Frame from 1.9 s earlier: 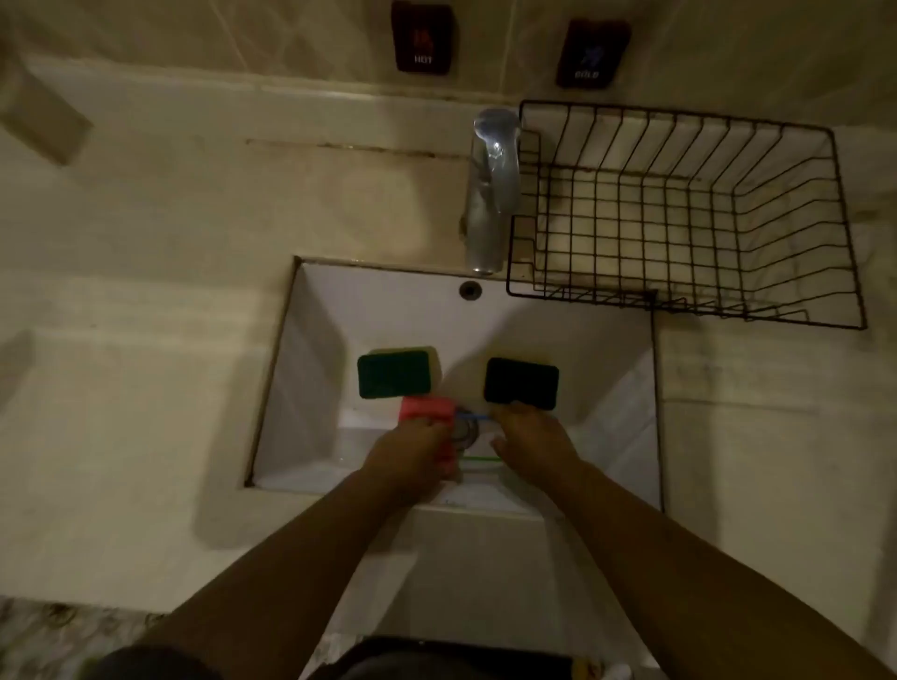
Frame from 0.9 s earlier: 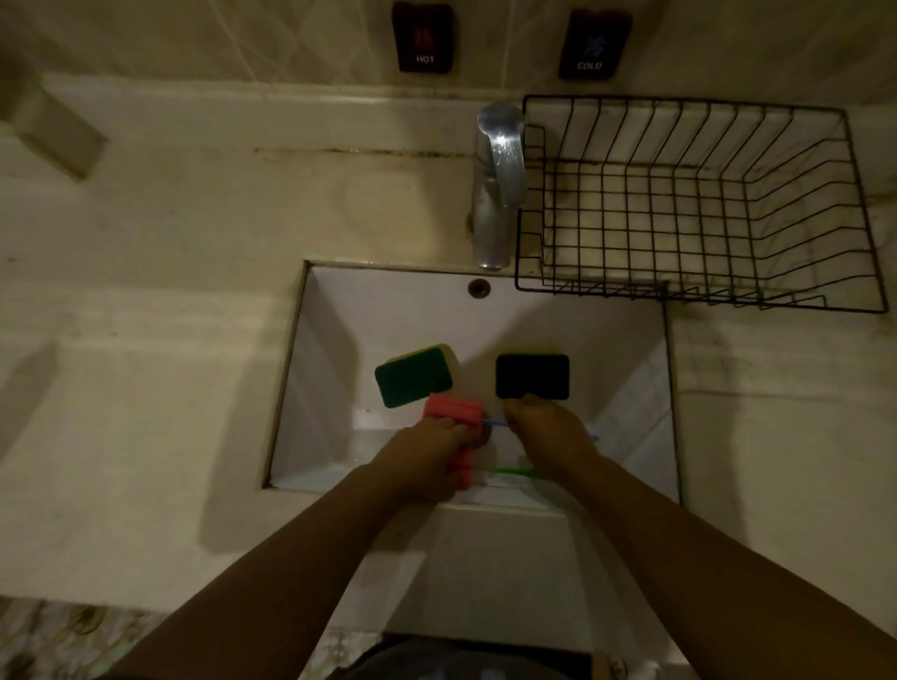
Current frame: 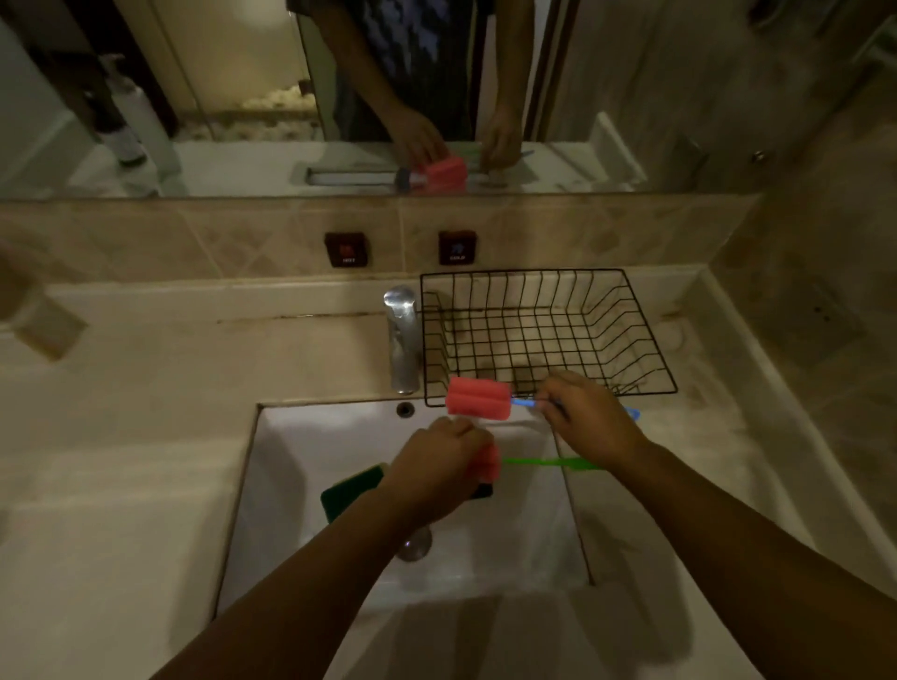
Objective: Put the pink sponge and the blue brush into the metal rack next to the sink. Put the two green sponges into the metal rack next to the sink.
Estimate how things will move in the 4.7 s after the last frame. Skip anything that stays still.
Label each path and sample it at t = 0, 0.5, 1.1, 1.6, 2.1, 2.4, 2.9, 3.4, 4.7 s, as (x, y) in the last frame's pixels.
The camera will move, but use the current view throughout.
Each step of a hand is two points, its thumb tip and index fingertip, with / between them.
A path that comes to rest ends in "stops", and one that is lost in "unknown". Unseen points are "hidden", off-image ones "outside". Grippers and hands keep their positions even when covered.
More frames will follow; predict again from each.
pink sponge brush with blue handle: (503, 401) (513, 327) (501, 345) (502, 350) stops
pink sponge brush with green handle: (492, 463) (522, 373) (504, 379) stops
left hand: (489, 471)/(490, 446) (516, 379)/(520, 350) (503, 377)/(507, 357) (500, 381)/(505, 369) (499, 381)/(502, 367) (503, 379)/(505, 366) (499, 380)/(501, 361) (495, 378)/(499, 356) (376, 511)/(372, 479)
right hand: (540, 402)/(543, 408) (542, 328)/(547, 335) (527, 346)/(527, 351) (526, 358)/(526, 363) (527, 357)/(528, 363) (529, 358)/(531, 365) (528, 352)/(525, 361) (529, 356)/(524, 356) (425, 523)/(439, 491)

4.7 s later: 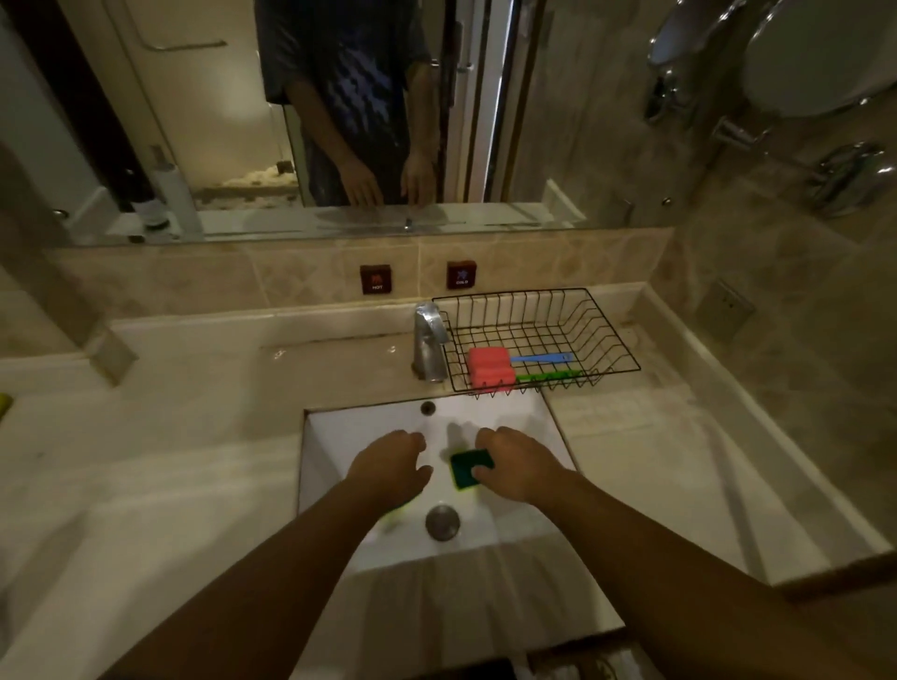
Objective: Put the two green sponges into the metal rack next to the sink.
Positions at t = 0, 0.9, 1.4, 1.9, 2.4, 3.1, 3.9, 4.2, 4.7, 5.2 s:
green and yellow sponge: hidden (405, 475) (404, 480) (404, 486) (432, 452) (506, 330) (502, 322) (502, 329) stops
dark green and yellow sponge: (472, 468) (472, 468) (470, 470) (468, 478) (492, 437) (538, 339) (523, 330) stops
left hand: (433, 462)/(423, 444) (430, 502)/(413, 479) (413, 504)/(398, 459) (410, 506)/(397, 465) (445, 476)/(427, 435) (521, 343)/(502, 315) (500, 336)/(497, 304) (496, 343)/(493, 308) (498, 341)/(494, 316) (493, 343)/(493, 316)
right hand: (472, 468)/(478, 447) (482, 485)/(480, 462) (478, 488)/(468, 445) (479, 488)/(466, 456) (498, 451)/(488, 416) (542, 349)/(534, 314) (529, 340)/(518, 317) (527, 342)/(518, 319) (532, 340)/(521, 315) (525, 336)/(522, 319)

